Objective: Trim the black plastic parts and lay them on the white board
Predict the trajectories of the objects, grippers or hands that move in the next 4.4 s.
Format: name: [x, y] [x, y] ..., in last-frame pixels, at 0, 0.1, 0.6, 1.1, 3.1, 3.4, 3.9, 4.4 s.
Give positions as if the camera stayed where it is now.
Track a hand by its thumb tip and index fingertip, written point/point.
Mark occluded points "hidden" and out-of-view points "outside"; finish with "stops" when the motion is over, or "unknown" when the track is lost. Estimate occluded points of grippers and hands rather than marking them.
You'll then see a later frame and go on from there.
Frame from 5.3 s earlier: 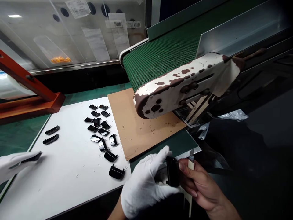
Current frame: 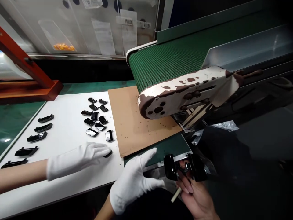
glossy black plastic part: [170, 167] [170, 166] [167, 167] [163, 167] [169, 191] [159, 189] [136, 153] [133, 142]
glossy black plastic part: [197, 167] [198, 166] [192, 166] [188, 168] [189, 186] [179, 183] [183, 178] [168, 172]
cream-handled trimming knife: [180, 189] [179, 188] [173, 192] [173, 190] [169, 215] [184, 192] [189, 188] [184, 185]
black plastic sprue: [184, 165] [184, 164] [179, 165] [175, 167] [178, 184] [169, 184] [172, 177] [179, 178]
left hand: [167, 186]/[161, 149] [169, 191]/[160, 149] [176, 194]/[160, 144] [175, 187]/[161, 144] [184, 210]/[174, 169] [169, 199]/[171, 177] [140, 158]/[140, 139] [135, 162]/[130, 141]
right hand: [182, 174]/[184, 170] [180, 174]/[185, 171] [178, 171]/[181, 170] [177, 171]/[179, 176] [177, 184]/[168, 190] [171, 185]/[177, 189] [179, 181]/[181, 193] [177, 173]/[172, 179]

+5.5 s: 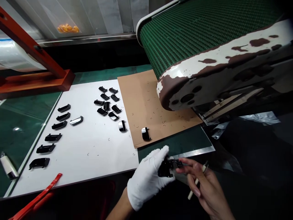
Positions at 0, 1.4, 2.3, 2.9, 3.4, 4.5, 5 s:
glossy black plastic part: [164, 169] [188, 175] [193, 167] [186, 176] [186, 180] [177, 176] [175, 173]
cream-handled trimming knife: [198, 180] [214, 185] [249, 154] [197, 166] [193, 170] hidden hidden
black plastic sprue: [175, 164] [197, 172] hidden hidden hidden hidden hidden
left hand: [173, 178]/[170, 147] [185, 178]/[199, 161] [208, 186]/[192, 142] [211, 203]/[186, 148] [201, 200]/[188, 153] [189, 195]/[176, 153] [193, 197]/[173, 146]
right hand: [188, 161]/[177, 159] [196, 167]/[189, 170] [242, 149]/[227, 146] [181, 210]/[195, 181] [182, 209]/[184, 173] [183, 204]/[181, 174] [179, 210]/[184, 172]

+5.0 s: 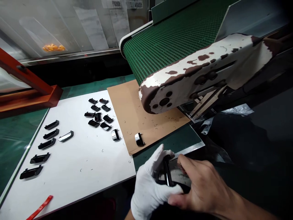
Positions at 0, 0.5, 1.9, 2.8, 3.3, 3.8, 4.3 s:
glossy black plastic part: [168, 172] [168, 176] [170, 178] [164, 170] [164, 172] [173, 180] [173, 182]
cream-handled trimming knife: hidden hidden hidden [207, 152] [198, 163] [185, 167] hidden
left hand: [185, 191]/[164, 147] [186, 202]/[165, 150] [185, 200]/[168, 154] [169, 195]/[163, 148] [181, 192]/[163, 149] [190, 203]/[171, 155] [188, 203]/[171, 156]
right hand: [169, 204]/[176, 170] [168, 212]/[174, 168] [172, 210]/[179, 180] [194, 157]/[206, 153] [197, 167]/[196, 173] [168, 212]/[181, 182] [172, 216]/[176, 173]

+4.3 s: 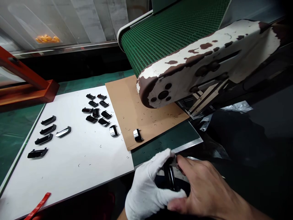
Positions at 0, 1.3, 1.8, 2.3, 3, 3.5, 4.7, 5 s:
glossy black plastic part: [170, 177] [170, 172] [172, 168] [171, 162] [173, 160] [174, 159] [97, 155] [96, 154]
cream-handled trimming knife: hidden hidden hidden [238, 141] [206, 173] [196, 177] hidden hidden
left hand: [185, 196]/[169, 151] [182, 187]/[166, 151] [189, 186]/[168, 146] [187, 177]/[166, 139] [182, 171]/[173, 138] [189, 179]/[163, 135] [106, 154]/[89, 141] [106, 155]/[88, 140]
right hand: [168, 209]/[173, 168] [172, 198]/[176, 174] [177, 193]/[181, 179] [224, 139]/[232, 144] [182, 167]/[179, 166] [187, 166]/[183, 166] unknown

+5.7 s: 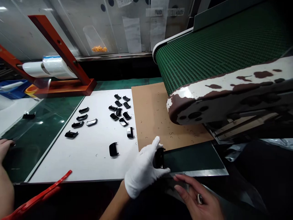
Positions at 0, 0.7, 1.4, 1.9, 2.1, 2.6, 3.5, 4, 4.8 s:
glossy black plastic part: [159, 158] [176, 175] [181, 181] [182, 191] [186, 196] [188, 205] [182, 192] [177, 185] [177, 186]
cream-handled trimming knife: hidden [204, 199] [216, 205] [206, 192] [200, 195] hidden hidden hidden [214, 212]
left hand: [165, 168]/[158, 136] [187, 209]/[169, 145] [194, 207]/[179, 150] outside/[180, 156] outside/[185, 160] outside/[188, 165] [200, 219]/[181, 163] [197, 210]/[176, 160] [185, 219]/[177, 157]

